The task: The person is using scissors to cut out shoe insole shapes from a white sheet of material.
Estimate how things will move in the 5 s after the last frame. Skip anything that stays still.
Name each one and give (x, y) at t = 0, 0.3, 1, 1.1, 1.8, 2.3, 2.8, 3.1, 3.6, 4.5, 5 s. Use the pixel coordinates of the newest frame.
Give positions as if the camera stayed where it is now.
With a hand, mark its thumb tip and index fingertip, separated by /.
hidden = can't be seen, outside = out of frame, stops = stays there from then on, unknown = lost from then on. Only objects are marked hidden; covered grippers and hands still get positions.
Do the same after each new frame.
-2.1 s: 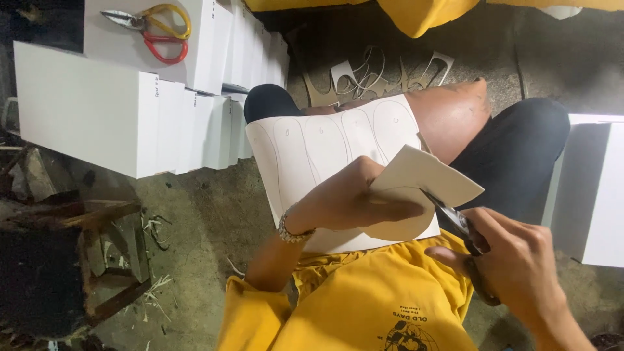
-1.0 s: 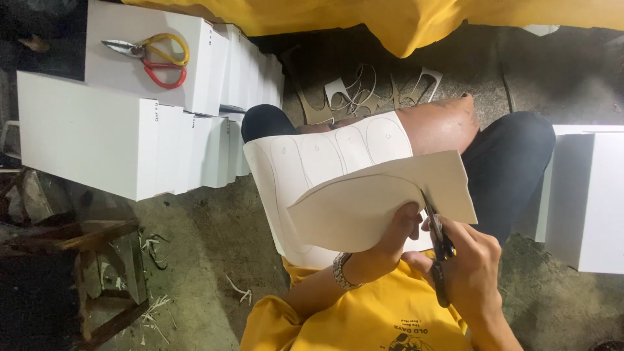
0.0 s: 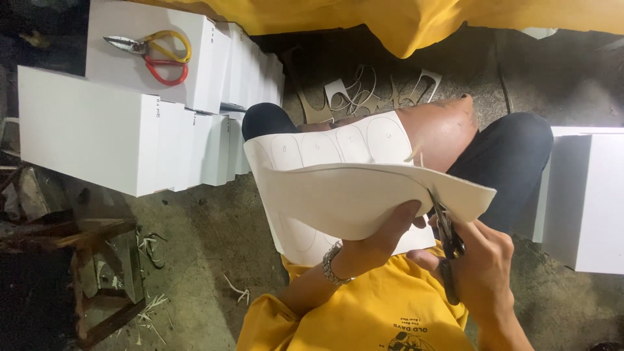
black-handled scissors: (447, 239) (448, 237) (452, 239) (451, 237) (455, 242) (458, 243) (459, 243) (459, 242) (459, 240) (466, 239) (461, 238)
white insole piece: (371, 197) (367, 191) (367, 182) (364, 182) (363, 177) (353, 171) (356, 165) (366, 166) (346, 153) (372, 164) (349, 155)
left hand: (414, 206)/(417, 210) (410, 210)/(394, 182) (408, 209)/(375, 166) (411, 211)/(379, 166) (404, 205)/(370, 162) (397, 210)/(410, 206) (413, 221)/(399, 181) (400, 200)/(375, 170) (405, 206)/(379, 165) (395, 206)/(383, 186) (403, 202)/(392, 186)
right hand: (412, 255)/(436, 215) (412, 253)/(446, 220) (415, 257)/(446, 226) (417, 258)/(442, 222) (417, 260)/(446, 223) (435, 242)/(450, 228) (420, 262)/(452, 232) (418, 259)/(454, 239) (418, 252)/(459, 241) (436, 239)/(467, 237) (423, 250)/(461, 233)

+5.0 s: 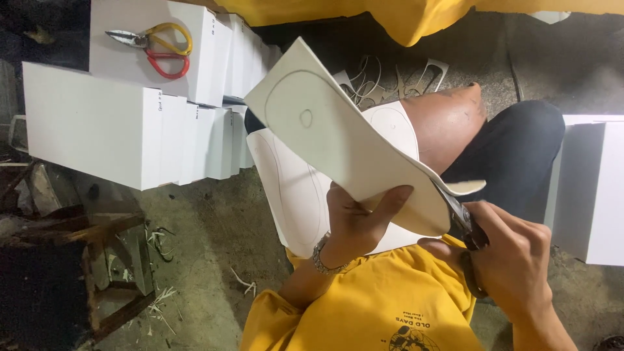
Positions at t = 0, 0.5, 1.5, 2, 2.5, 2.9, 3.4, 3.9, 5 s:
white insole piece: (351, 146) (367, 146) (372, 152) (377, 155) (379, 152) (388, 162) (394, 164) (397, 159) (412, 162)
left hand: (407, 193)/(395, 177) (417, 198)/(406, 182) (408, 187)/(400, 188) (416, 193)/(406, 189) (398, 172)/(364, 204) (403, 177)/(396, 182) (412, 181)/(401, 190) (417, 180)/(419, 170) (413, 177)/(409, 170)
right hand: (427, 242)/(467, 225) (425, 245)/(477, 226) (420, 247)/(467, 230) (419, 248)/(461, 217) (415, 251)/(462, 230) (416, 245)/(461, 228) (415, 245)/(458, 218) (416, 240)/(463, 228) (422, 240)/(488, 240)

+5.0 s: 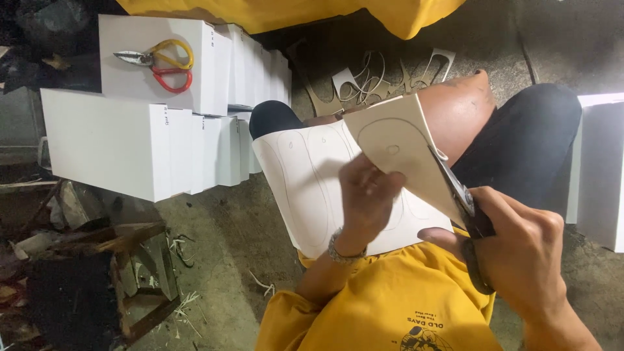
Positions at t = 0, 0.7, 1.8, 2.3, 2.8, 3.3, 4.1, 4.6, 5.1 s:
black-handled scissors: (470, 213) (462, 212) (461, 215) (456, 220) (452, 219) (457, 218) (467, 213) (449, 219) (453, 225)
white insole piece: (408, 158) (408, 163) (403, 178) (397, 188) (394, 193) (389, 197) (356, 213) (364, 192) (366, 198)
left hand: (409, 173)/(406, 167) (407, 162)/(408, 162) (414, 181)/(413, 161) (408, 197)/(409, 177) (409, 198)/(410, 180) (409, 205)/(418, 190) (340, 185)/(372, 197) (422, 190)/(409, 172) (430, 196)/(414, 183)
right hand: (422, 238)/(491, 234) (419, 232)/(476, 228) (418, 238)/(469, 226) (416, 246)/(463, 229) (415, 246)/(459, 226) (421, 244)/(463, 216) (425, 239)/(478, 225) (412, 240)/(445, 217) (415, 249)/(453, 227)

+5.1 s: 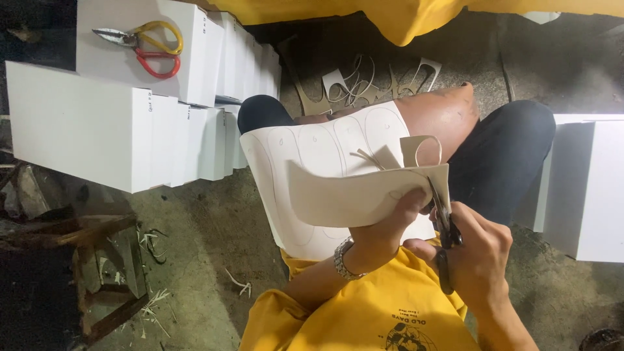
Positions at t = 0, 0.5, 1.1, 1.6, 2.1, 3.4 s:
black-handled scissors: (445, 227) (445, 227) (449, 227) (450, 226) (458, 224) (446, 181)
white insole piece: (359, 197) (354, 193) (340, 180) (324, 168) (332, 153) (372, 124)
left hand: (422, 198)/(406, 184) (415, 207)/(402, 188) (407, 202)/(406, 183) (403, 215)/(394, 179) (404, 215)/(395, 157) (421, 215)/(436, 141)
right hand: (407, 249)/(443, 229) (405, 246)/(449, 237) (412, 251)/(448, 219) (413, 254)/(467, 241) (420, 256)/(468, 229) (416, 190)/(412, 190)

